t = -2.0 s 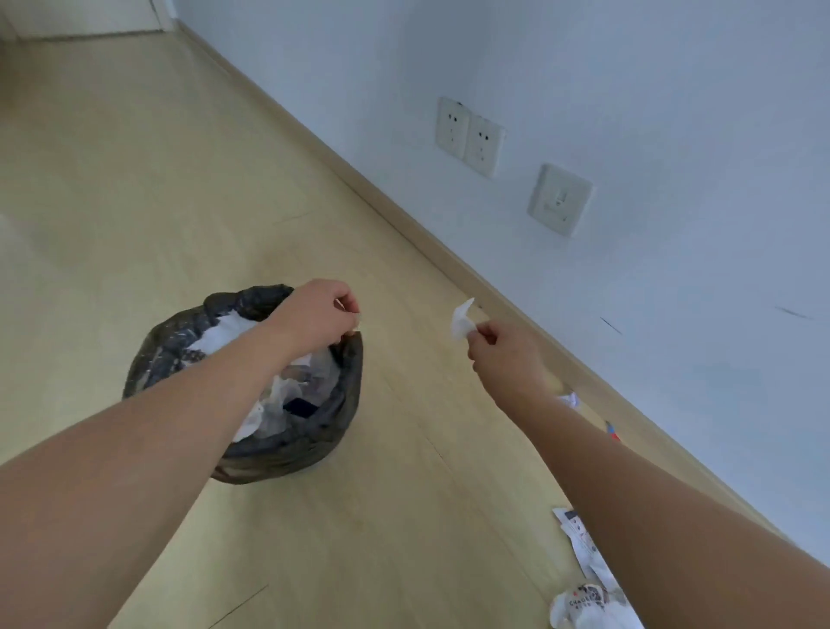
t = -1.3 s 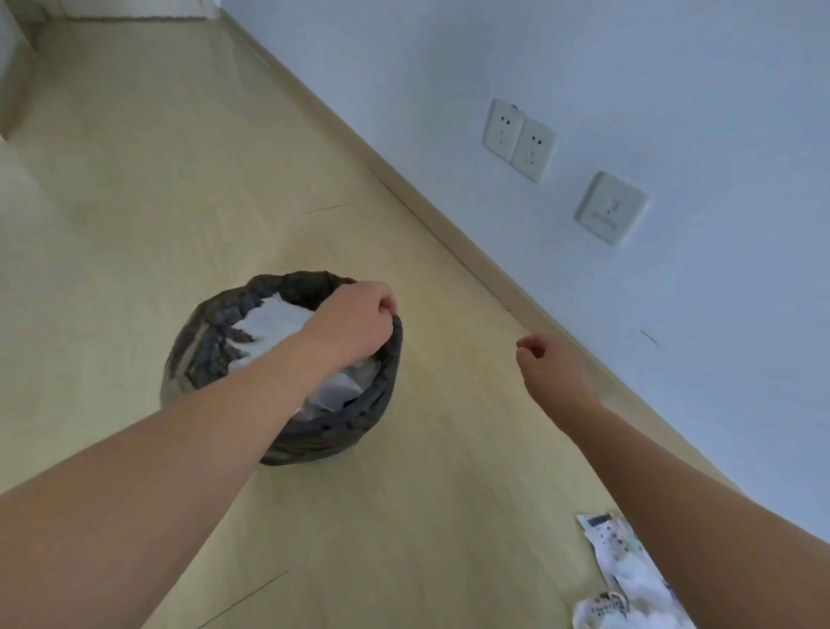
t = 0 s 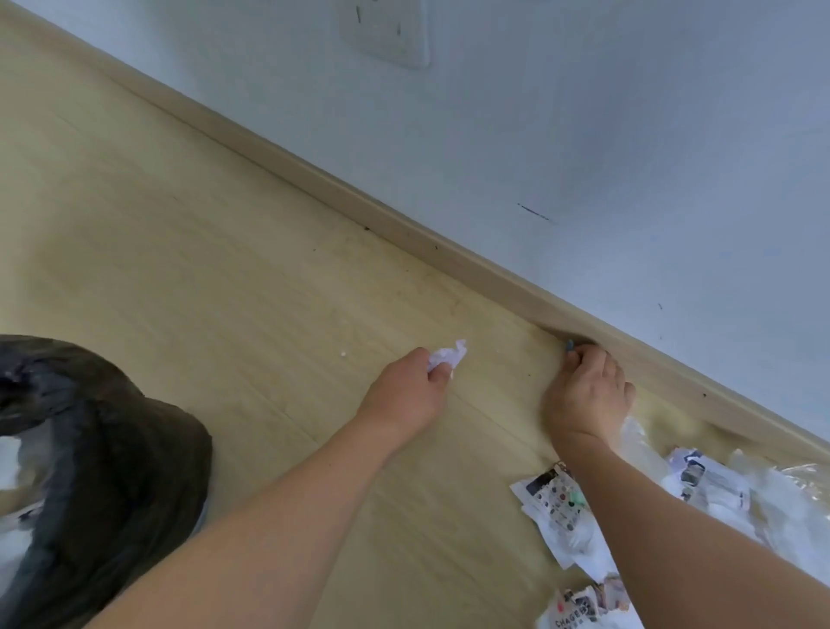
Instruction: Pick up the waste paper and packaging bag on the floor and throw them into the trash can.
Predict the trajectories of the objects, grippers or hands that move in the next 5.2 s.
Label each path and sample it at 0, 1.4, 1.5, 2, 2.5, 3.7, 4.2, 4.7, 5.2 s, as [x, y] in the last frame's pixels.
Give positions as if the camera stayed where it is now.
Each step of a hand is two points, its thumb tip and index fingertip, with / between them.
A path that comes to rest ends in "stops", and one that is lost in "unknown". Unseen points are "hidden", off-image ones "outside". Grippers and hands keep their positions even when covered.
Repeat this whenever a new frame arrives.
crumpled white paper: [447, 355] outside stops
small red and blue wrapper: [571, 345] outside stops
white tissue scrap: [637, 444] [637, 444] [637, 444] [637, 444] [633, 453] [403, 403] outside hidden hidden
crumpled lilac printed wrapper: [687, 469] [687, 469] [687, 469] [687, 469] [687, 469] [687, 469] [687, 469] [687, 469] [648, 431]
left hand: [443, 358]/[437, 376] outside outside [542, 551]/[569, 524] [556, 556]/[544, 544] [190, 416]/[196, 442] outside [429, 480]/[444, 463] [544, 538]/[531, 497]
right hand: [580, 355]/[575, 358] outside [20, 409]/[14, 396] [727, 594]/[692, 565] [658, 503]/[672, 472] [429, 413]/[415, 428] outside [685, 505]/[661, 459] [656, 442]/[670, 431]

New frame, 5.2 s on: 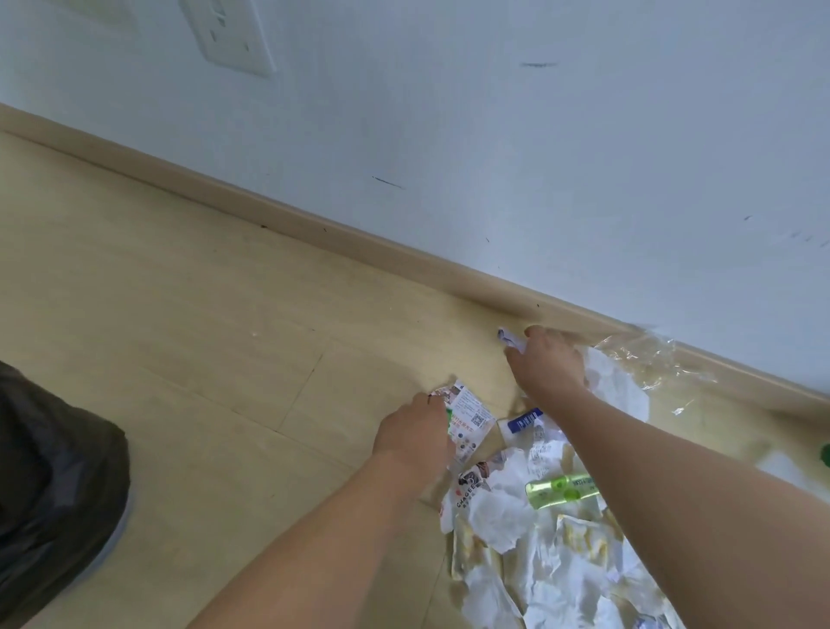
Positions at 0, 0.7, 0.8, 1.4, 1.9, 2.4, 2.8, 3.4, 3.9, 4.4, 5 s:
small green wrapper: [449, 418] [371, 375] [329, 347] outside outside outside outside outside outside hidden hidden
crumpled lilac printed wrapper: [511, 340] [467, 326] [431, 318] hidden hidden hidden hidden hidden hidden hidden hidden
torn printed packaging bag: [467, 415] [467, 415] [467, 415] [467, 415] [467, 415] [455, 409] [451, 410] [408, 361] [118, 253] outside outside
printed packaging piece: hidden hidden hidden hidden hidden [548, 361] [545, 365] [536, 353] [378, 309] outside outside
left hand: [446, 430]/[435, 407] [369, 367]/[367, 373] [329, 347]/[330, 349] outside [270, 373]/[290, 357] [437, 446]/[428, 401] [400, 437]/[405, 439] [387, 365]/[373, 373] [39, 291]/outside outside outside
right hand: [515, 343]/[526, 337] [470, 324]/[470, 339] [432, 314]/[432, 331] outside [437, 365]/[439, 348] [536, 405]/[534, 381] [542, 393]/[554, 382] [551, 354]/[550, 382] [355, 274]/[370, 304] outside outside

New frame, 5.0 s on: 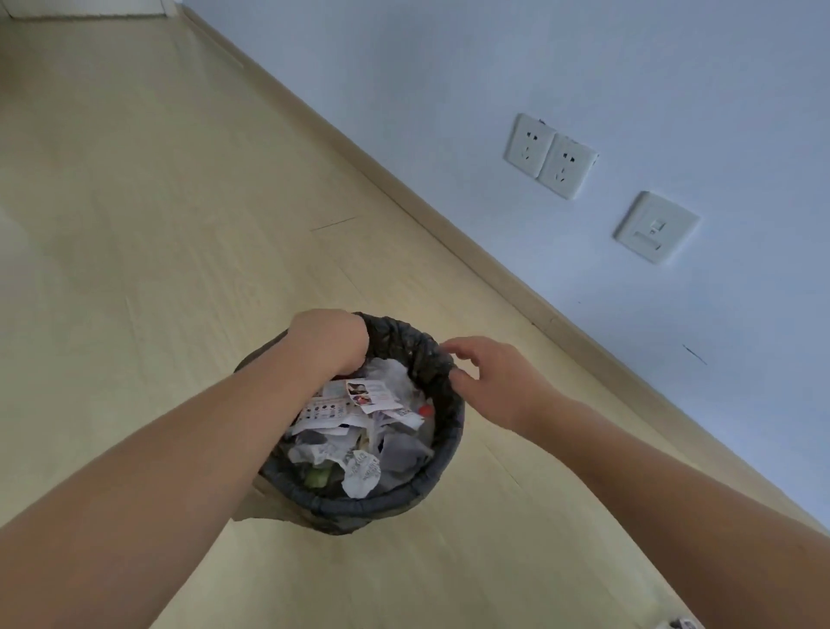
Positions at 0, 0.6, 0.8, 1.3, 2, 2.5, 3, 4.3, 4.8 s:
small white paper scrap: hidden [787, 603] [787, 603] [785, 599] [820, 557] [748, 413] [397, 340] hidden hidden
large white paper piece: outside outside outside outside outside outside [445, 336] hidden hidden
left hand: [349, 339]/[345, 351] [767, 538]/[749, 522] outside/[760, 621] [816, 606]/[806, 590] outside [776, 423]/[777, 421] [382, 342]/[397, 345] outside outside
right hand: [456, 368]/[439, 344] outside outside outside outside outside [470, 352]/[448, 342] outside outside

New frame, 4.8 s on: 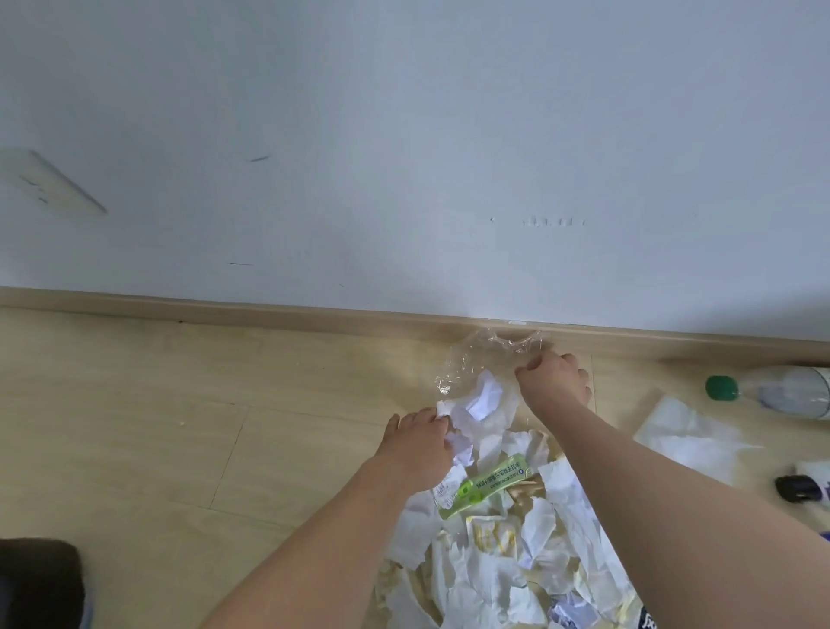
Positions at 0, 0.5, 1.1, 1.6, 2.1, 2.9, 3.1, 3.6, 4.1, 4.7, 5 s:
clear plastic bag: [490, 361] [435, 350] [45, 314] outside outside outside outside outside outside stops
tiny white paper scrap: [446, 412] [369, 390] [6, 426] hidden hidden hidden hidden hidden hidden hidden hidden
white wrapper scrap with dark print: [384, 512] [384, 512] [384, 512] [384, 512] [384, 512] [384, 512] [384, 512] [384, 512] [384, 512] [402, 506] [399, 506]
pale lilac paper piece: [484, 396] [484, 396] hidden hidden hidden hidden hidden hidden hidden [463, 405] [468, 398]
left hand: [438, 438]/[444, 430] [364, 396]/[380, 410] outside outside outside outside outside outside outside [397, 555]/[386, 507] [375, 502]/[370, 525]
right hand: [530, 370]/[534, 367] [513, 333]/[498, 341] [184, 300]/[164, 269] outside outside outside outside outside [84, 511]/[106, 476] [474, 425]/[481, 387] [493, 401]/[488, 399]

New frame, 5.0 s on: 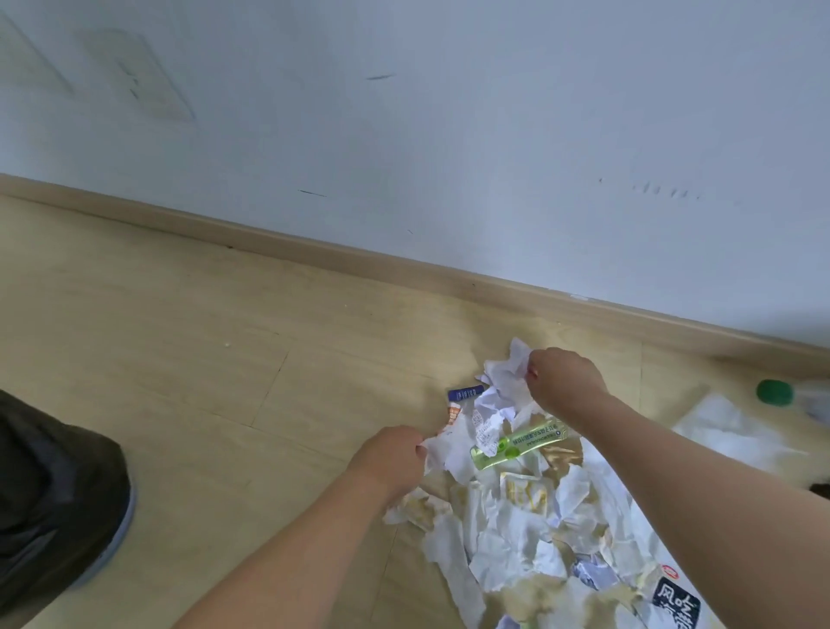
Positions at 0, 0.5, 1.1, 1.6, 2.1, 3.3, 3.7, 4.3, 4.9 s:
white wrapper scrap with dark print: [434, 453] [418, 416] [269, 340] outside hidden hidden hidden hidden hidden
pale lilac paper piece: [517, 362] [496, 361] [284, 271] outside hidden hidden outside stops
orange and white wrapper scrap: [455, 414] [455, 414] [455, 414] hidden hidden [438, 403] [361, 353] outside outside
thin white tissue scrap: hidden hidden hidden hidden hidden [476, 372] [450, 308] outside outside
left hand: [415, 444]/[409, 463] [392, 413]/[396, 419] [206, 349]/[215, 351] outside outside [428, 419]/[418, 421] [353, 362]/[342, 363] outside outside
right hand: [541, 369]/[533, 367] [520, 346]/[511, 347] [286, 263]/[293, 275] outside [14, 390]/[24, 363] [499, 360]/[498, 364] [470, 295]/[464, 304] [15, 336]/[8, 336] outside

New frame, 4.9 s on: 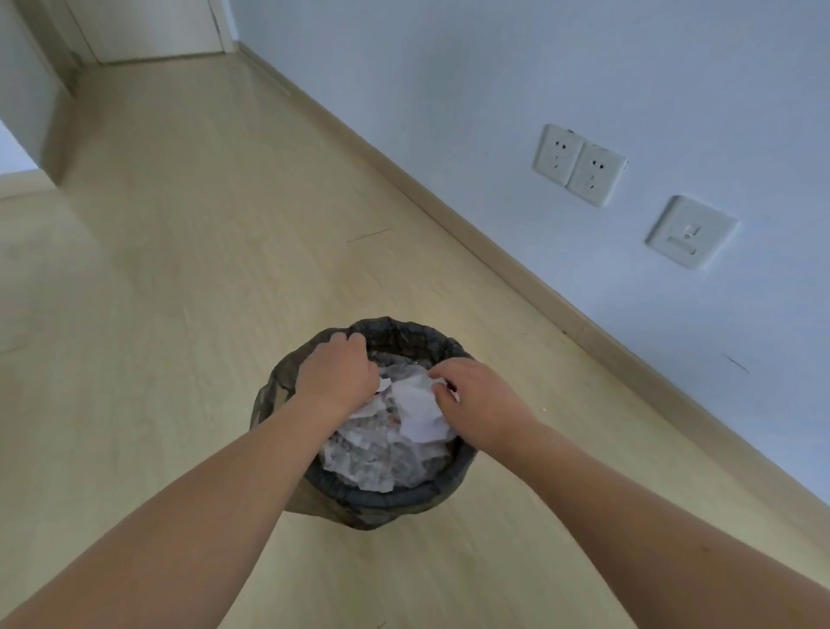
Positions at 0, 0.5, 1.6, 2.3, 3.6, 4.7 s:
orange and white wrapper scrap: [381, 384] [371, 407] stops
white tissue piece: outside outside [768, 619] [553, 362] [417, 395] [417, 395]
small crumpled lilac paper: [788, 612] [788, 612] [798, 597] [600, 393] hidden hidden
yellowish white wrapper scrap: outside outside outside outside outside [638, 603]
small lilac paper scrap: hidden hidden outside outside outside [723, 616]
left hand: [366, 354]/[358, 359] [709, 479]/[696, 475] [758, 594]/[772, 610] [524, 348]/[526, 356] outside [637, 586]/[643, 601]
right hand: [437, 376]/[428, 372] outside/[806, 505] outside/[801, 591] [625, 401]/[604, 406] outside [727, 601]/[725, 609]

